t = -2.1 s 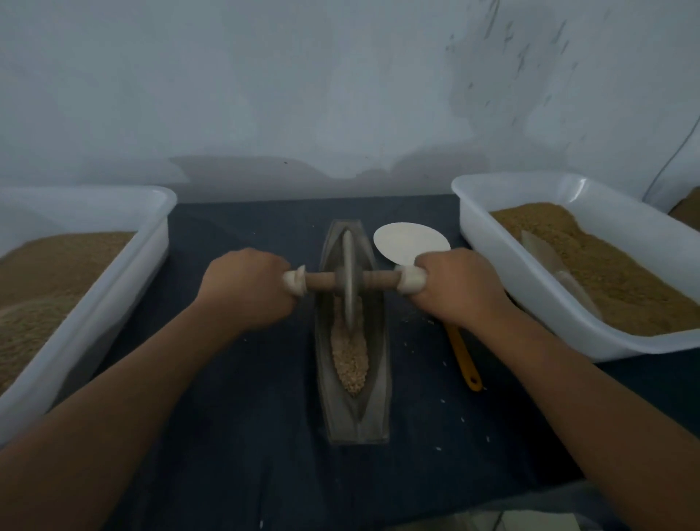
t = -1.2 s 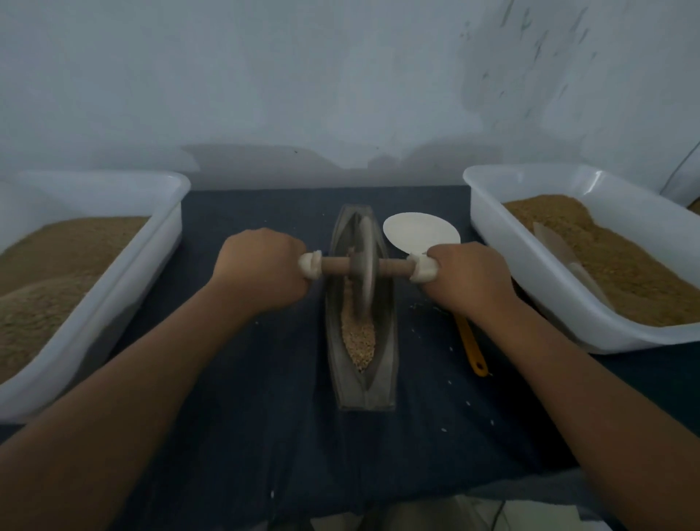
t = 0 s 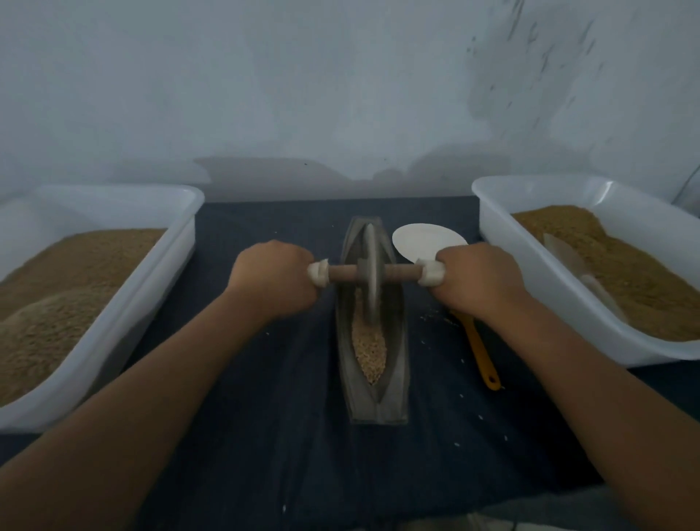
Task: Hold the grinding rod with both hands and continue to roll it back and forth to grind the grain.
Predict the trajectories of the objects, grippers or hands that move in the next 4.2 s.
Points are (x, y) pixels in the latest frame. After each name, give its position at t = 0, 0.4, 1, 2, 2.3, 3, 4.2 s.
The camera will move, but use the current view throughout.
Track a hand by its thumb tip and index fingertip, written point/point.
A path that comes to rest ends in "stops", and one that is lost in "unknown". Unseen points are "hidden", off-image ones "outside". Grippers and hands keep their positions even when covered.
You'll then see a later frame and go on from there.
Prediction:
grinding wheel with wooden rod handles: (373, 273) (372, 264) (373, 278) (370, 313) (372, 263) (372, 257) (366, 260)
left hand: (315, 277)/(294, 283) (321, 263)/(296, 271) (315, 277)/(290, 286) (300, 323)/(274, 328) (317, 264)/(295, 270) (326, 257)/(298, 264) (323, 261)/(296, 271)
right hand: (425, 275)/(444, 284) (420, 274)/(443, 277) (422, 282)/(446, 285) (438, 316)/(458, 319) (423, 273)/(442, 276) (423, 266)/(443, 272) (429, 270)/(439, 267)

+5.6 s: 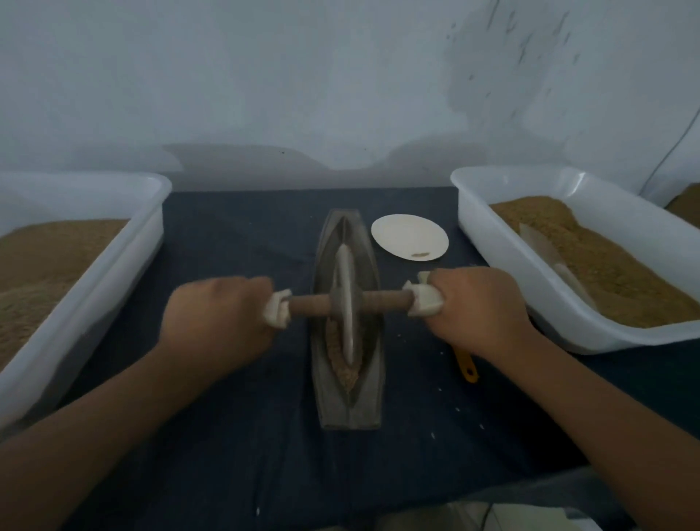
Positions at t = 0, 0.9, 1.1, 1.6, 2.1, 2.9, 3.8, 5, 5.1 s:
grinding wheel with wooden rod handles: (347, 303) (347, 248) (352, 270) (353, 248) (348, 253) (352, 279) (347, 285) (347, 295) (345, 263)
left hand: (280, 306)/(248, 318) (304, 246)/(272, 256) (290, 267)/(262, 275) (307, 248)/(274, 256) (301, 253)/(273, 263) (285, 276)/(258, 286) (281, 282)/(257, 297) (281, 291)/(252, 311) (289, 254)/(264, 274)
right hand: (416, 304)/(436, 308) (403, 258)/(421, 260) (407, 277)/(428, 285) (407, 255)/(423, 261) (412, 258)/(427, 262) (410, 274)/(433, 287) (413, 276)/(437, 283) (420, 292)/(441, 293) (415, 261)/(432, 265)

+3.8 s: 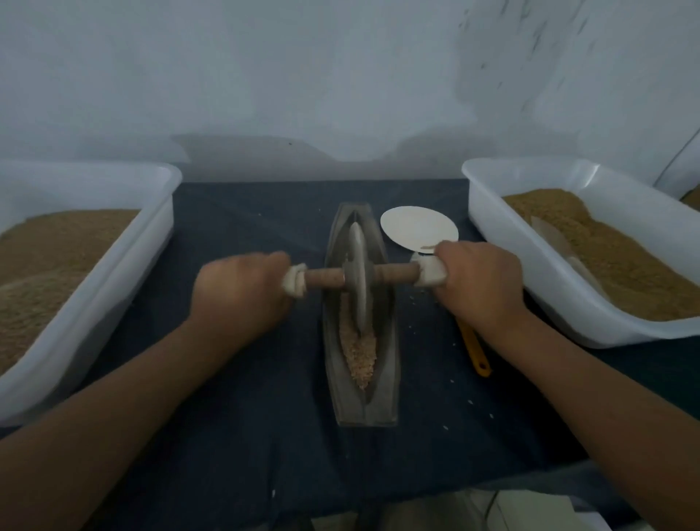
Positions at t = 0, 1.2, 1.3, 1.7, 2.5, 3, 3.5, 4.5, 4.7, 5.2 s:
grinding wheel with wooden rod handles: (359, 276) (358, 286) (356, 254) (366, 306) (362, 260) (360, 291) (358, 307) (360, 251) (363, 302) (364, 268)
left hand: (293, 272)/(270, 287) (293, 281)/(264, 301) (300, 245)/(275, 265) (293, 300)/(263, 314) (301, 252)/(278, 266) (293, 285)/(264, 303) (288, 309)/(261, 321) (302, 250)/(280, 263) (294, 297)/(264, 314) (297, 266)/(275, 273)
right hand: (424, 268)/(448, 275) (431, 284)/(453, 285) (426, 253)/(444, 257) (438, 308)/(458, 308) (421, 262)/(443, 271) (434, 292)/(453, 295) (446, 303)/(461, 303) (425, 256)/(435, 258) (439, 310)/(452, 302) (425, 275)/(441, 279)

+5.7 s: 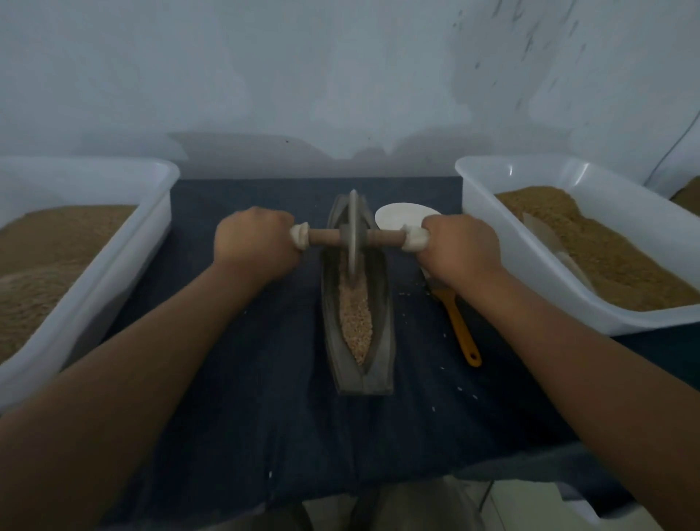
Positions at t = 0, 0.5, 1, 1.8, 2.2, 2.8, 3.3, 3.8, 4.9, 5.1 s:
grinding wheel with wooden rod handles: (353, 237) (353, 240) (354, 279) (358, 229) (355, 296) (356, 293) (351, 293) (350, 255) (352, 234) (354, 282)
left hand: (304, 231)/(281, 244) (297, 239)/(275, 248) (291, 270)/(266, 287) (301, 224)/(280, 230) (282, 294)/(253, 310) (288, 290)/(256, 304) (278, 303)/(257, 308) (293, 254)/(272, 264) (303, 233)/(280, 243) (291, 278)/(263, 291)
right hand: (418, 244)/(427, 248) (415, 249)/(428, 250) (419, 287)/(435, 285) (411, 242)/(428, 248) (420, 299)/(442, 304) (424, 304)/(444, 307) (428, 300)/(449, 302) (419, 268)/(433, 271) (420, 245)/(426, 244) (424, 291)/(437, 291)

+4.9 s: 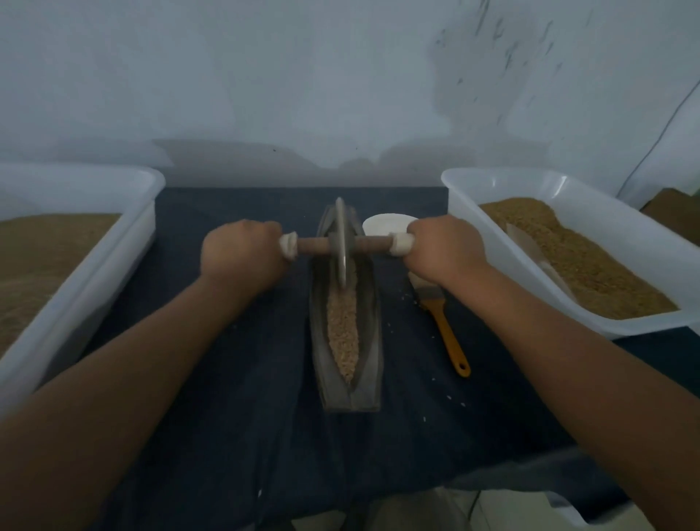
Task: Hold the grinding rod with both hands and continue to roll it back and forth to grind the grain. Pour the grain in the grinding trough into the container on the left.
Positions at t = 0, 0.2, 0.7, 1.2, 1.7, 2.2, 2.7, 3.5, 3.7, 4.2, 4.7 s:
grinding wheel with wooden rod handles: (341, 244) (344, 293) (346, 263) (344, 247) (338, 264) (344, 292) (347, 312) (346, 261) (348, 254) (341, 295) (287, 236)
left hand: (293, 243)/(269, 253) (280, 290)/(252, 302) (287, 255)/(265, 264) (303, 240)/(272, 246) (281, 251)/(258, 272) (276, 282)/(248, 301) (276, 296)/(243, 315) (283, 253)/(269, 259) (289, 244)/(276, 247) (287, 298)/(266, 301) (279, 288)/(269, 298)
right hand: (409, 255)/(414, 255) (414, 301)/(426, 301) (404, 275)/(419, 279) (404, 260)/(413, 264) (405, 274)/(416, 275) (408, 303)/(423, 299) (413, 317)/(428, 322) (400, 273)/(416, 278) (400, 269)/(418, 277) (404, 307)/(419, 303) (408, 217)/(429, 174)

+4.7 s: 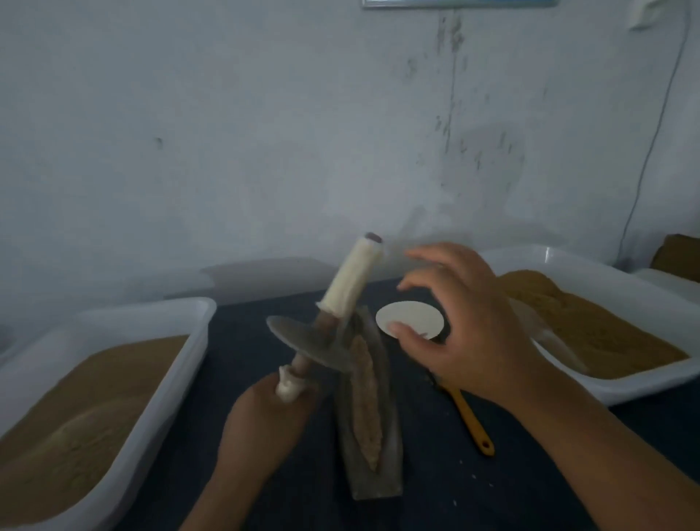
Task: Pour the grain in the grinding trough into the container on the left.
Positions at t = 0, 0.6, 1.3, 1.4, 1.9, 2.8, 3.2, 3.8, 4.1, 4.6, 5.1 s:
grinding wheel with wooden rod handles: (313, 340) (240, 379) (238, 382) (238, 382) (230, 384) stops
boat-shaped metal grinding trough: (367, 403) (367, 403) (367, 403) (362, 405) (365, 399) (309, 398) (104, 352) outside outside outside outside
orange-handled brush: (463, 407) (463, 407) (463, 407) (463, 407) (463, 407) (425, 388) (416, 408) (180, 344) (110, 355) (53, 321) (17, 313)
left hand: (310, 385)/(303, 395) (252, 403)/(249, 426) (253, 407)/(224, 426) (255, 409)/(220, 425) (332, 355)/(352, 380) (298, 361)/(323, 360) (87, 333)/(109, 320) outside outside outside outside/(2, 273)
right hand: (395, 321)/(405, 289) (398, 398)/(427, 432) (380, 394)/(372, 409) (379, 400)/(371, 415) (388, 404)/(386, 419) (447, 402)/(434, 413) (420, 421)/(417, 411) (258, 319)/(246, 309) (197, 320)/(182, 324) (148, 306)/(137, 288) (78, 311)/(69, 314)

